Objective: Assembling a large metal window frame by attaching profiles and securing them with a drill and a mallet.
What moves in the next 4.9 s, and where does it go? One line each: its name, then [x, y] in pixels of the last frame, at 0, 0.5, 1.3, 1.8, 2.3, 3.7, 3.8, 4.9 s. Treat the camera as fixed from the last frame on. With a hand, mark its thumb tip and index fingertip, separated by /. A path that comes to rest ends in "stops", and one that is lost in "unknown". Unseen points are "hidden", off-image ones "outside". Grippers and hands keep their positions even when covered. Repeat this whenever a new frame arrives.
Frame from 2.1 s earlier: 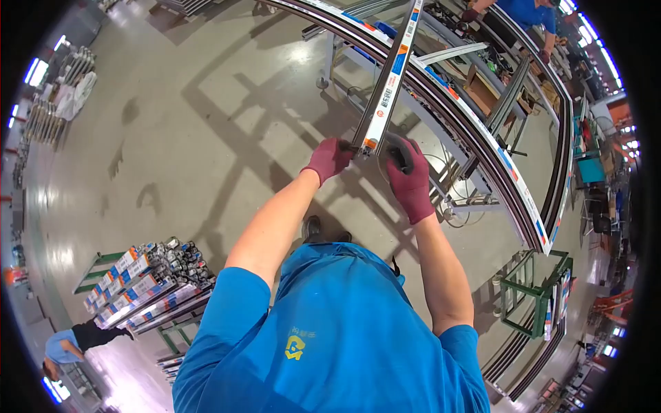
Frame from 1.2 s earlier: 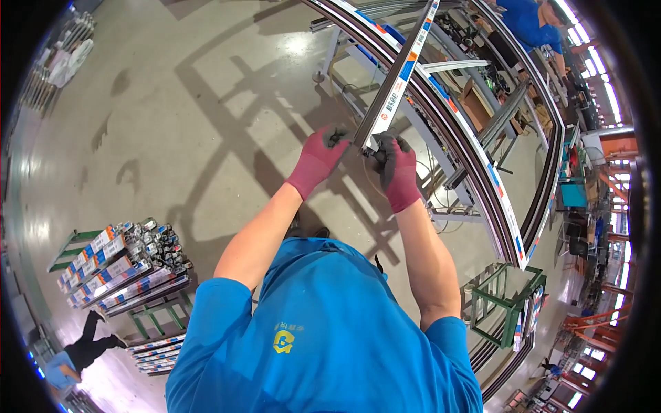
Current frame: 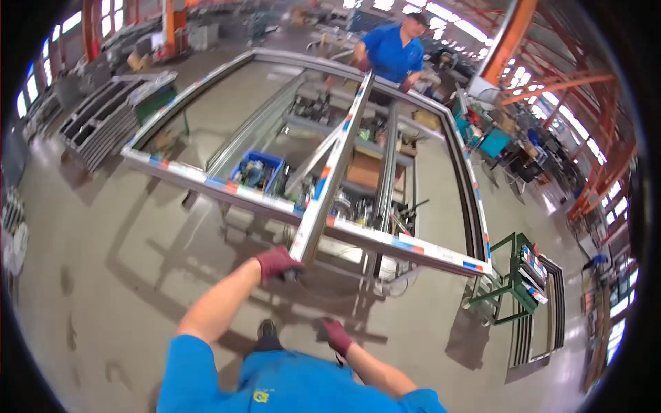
long aluminium crossbar with printed film: [336, 163] [373, 142] [397, 170] [400, 167] [405, 160] [396, 177] stops
left hand: [305, 269]/[298, 272] [348, 209]/[347, 208] [381, 239]/[375, 237] [394, 250]/[379, 247] [369, 241]/[372, 243] [348, 243]/[351, 232] [348, 244]/[352, 233] [366, 252]/[369, 246]
right hand: [315, 325]/[313, 323] [344, 298]/[338, 298] [356, 321]/[351, 323] [324, 338]/[317, 341] [304, 352]/[299, 353] [295, 344]/[291, 346] [287, 344]/[285, 349] [298, 332]/[295, 335]

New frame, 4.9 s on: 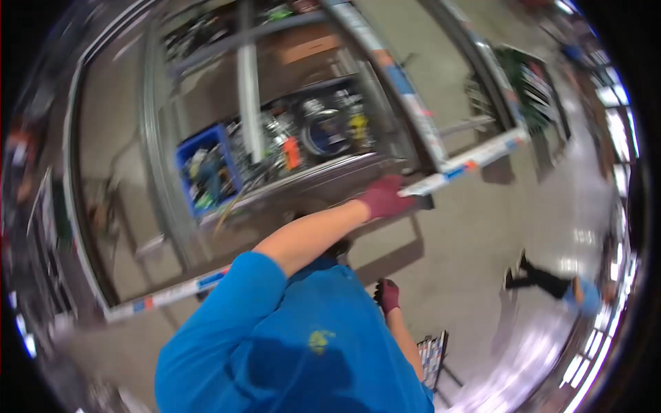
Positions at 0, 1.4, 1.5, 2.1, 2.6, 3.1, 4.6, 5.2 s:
pneumatic screwdriver with air hose: hidden [285, 195] [306, 199] hidden hidden hidden [433, 268] [439, 260]
left hand: [411, 204]/[401, 183] [275, 206]/[272, 201] [290, 212]/[287, 204] [309, 172]/[306, 163] [305, 155]/[306, 150] [306, 154]/[308, 150] [422, 210]/[421, 212] [428, 205]/[426, 202]
right hand: [379, 284]/[377, 286] [336, 218]/[324, 216] [327, 206]/[323, 204] [364, 230]/[355, 225] [383, 272]/[371, 265] [388, 277]/[376, 268] [436, 295]/[437, 266] [438, 285]/[445, 257]

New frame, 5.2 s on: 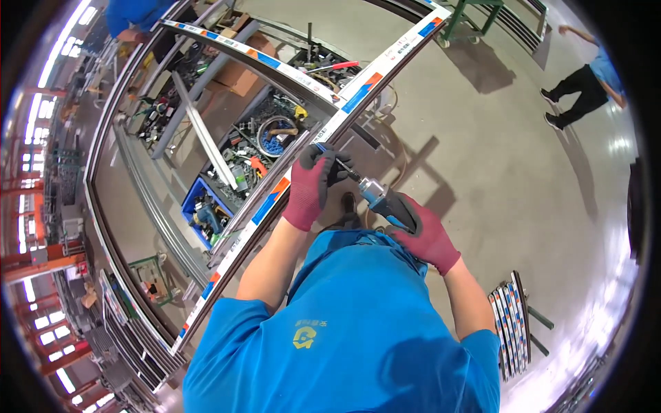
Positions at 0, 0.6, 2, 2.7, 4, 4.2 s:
pneumatic screwdriver with air hose: [384, 203] [412, 167] [394, 168] [391, 162] [404, 161] [412, 175]
left hand: [329, 152]/[333, 150] [316, 120]/[318, 114] [316, 86]/[316, 101] [318, 89]/[320, 104] [298, 95]/[308, 107] [311, 117]/[311, 109]
right hand: [394, 234]/[396, 197] [412, 195]/[426, 170] [401, 191]/[406, 166] [399, 184]/[404, 157] [412, 183]/[412, 159] [419, 200]/[417, 173]

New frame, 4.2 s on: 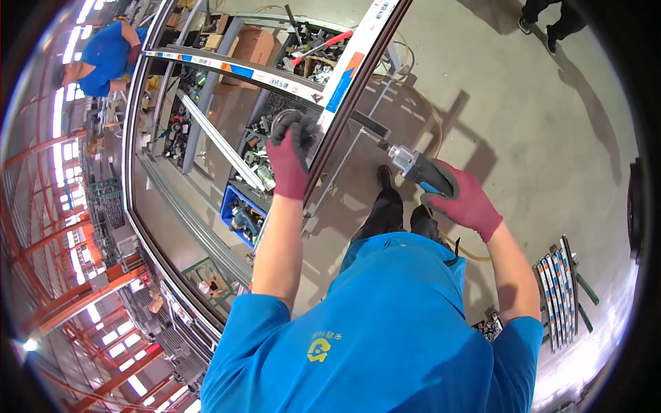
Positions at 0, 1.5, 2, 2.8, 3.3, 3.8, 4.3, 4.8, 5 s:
pneumatic screwdriver with air hose: [419, 170] [408, 160] [411, 152] [409, 146] [400, 140] [394, 137] [421, 151] [366, 175] [320, 172]
left hand: [295, 123]/[296, 113] [361, 120]/[368, 113] [363, 117]/[369, 113] [292, 95]/[300, 100] [295, 86]/[324, 105] [296, 83]/[323, 103] [310, 81]/[331, 91] [302, 115]/[317, 118] [310, 157]/[316, 159]
right hand: [429, 202]/[428, 165] [416, 186]/[423, 151] [420, 178]/[422, 143] [418, 169]/[418, 136] [407, 162]/[411, 130] [404, 158]/[407, 124] [427, 172]/[427, 141] [370, 192]/[377, 172] [359, 192]/[354, 175]

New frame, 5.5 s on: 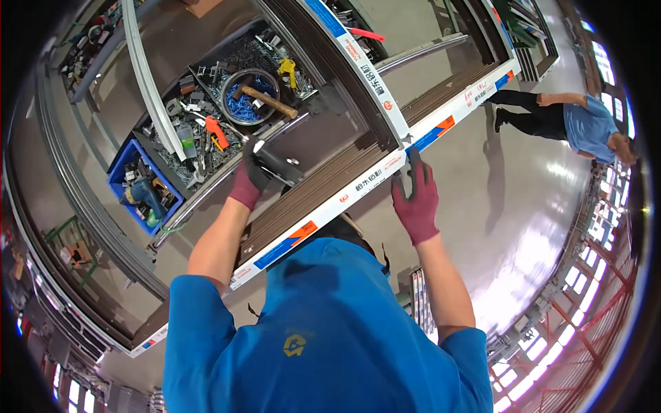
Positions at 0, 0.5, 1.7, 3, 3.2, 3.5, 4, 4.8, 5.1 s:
pneumatic screwdriver with air hose: [273, 163] [228, 155] [229, 122] stops
short white aluminium profile: [467, 94] [467, 94] [480, 93] [472, 94] [474, 94] [479, 93] [483, 48] [180, 289] [158, 303]
left hand: [254, 138]/[265, 143] [221, 131]/[225, 136] [264, 218]/[251, 217] [264, 221]/[250, 216] [260, 220]/[246, 215] [265, 221]/[248, 216] [262, 219]/[244, 213] [151, 308]/[144, 307] [181, 286]/[174, 280]
right hand: [400, 184]/[416, 155] [416, 179]/[422, 159] [409, 101]/[408, 93] [407, 105]/[404, 103] [413, 110]/[414, 106] [408, 109]/[410, 107] [407, 10]/[406, 19] [263, 228]/[247, 210] [195, 278]/[189, 261]

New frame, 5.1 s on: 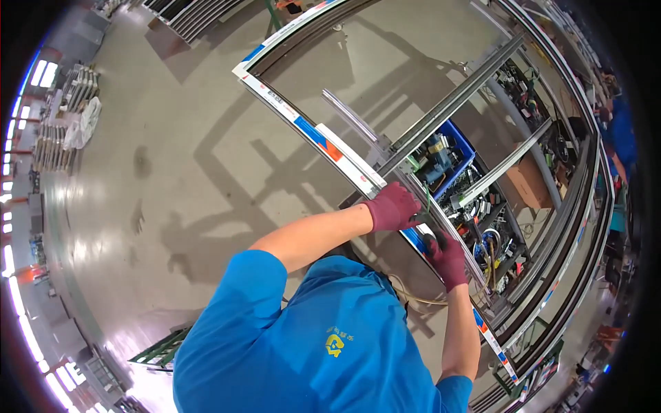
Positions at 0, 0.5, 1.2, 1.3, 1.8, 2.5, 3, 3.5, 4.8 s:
short white aluminium profile: [362, 168] [313, 120] [307, 135] [312, 134] [330, 129] stops
wooden-handled hammer: [491, 254] [491, 254] [491, 254] [491, 254] [488, 256] [505, 252] [483, 194] [421, 259] [440, 203]
small aluminium offcut block: hidden hidden hidden hidden hidden hidden hidden [356, 114] [388, 196]
left hand: [417, 224]/[410, 209] [341, 144]/[336, 140] [298, 119]/[302, 114] [304, 118]/[308, 111] [534, 270]/[539, 260] [520, 265]/[528, 255] [474, 209]/[467, 195] [361, 103]/[366, 108] [385, 196]/[385, 186]
right hand: [429, 242]/[436, 233] [405, 214]/[407, 204] [474, 274]/[475, 271] [481, 279]/[482, 277] [480, 266]/[491, 260] [495, 261]/[505, 260] [460, 207]/[479, 197] [423, 233]/[420, 233] [444, 215]/[443, 215]

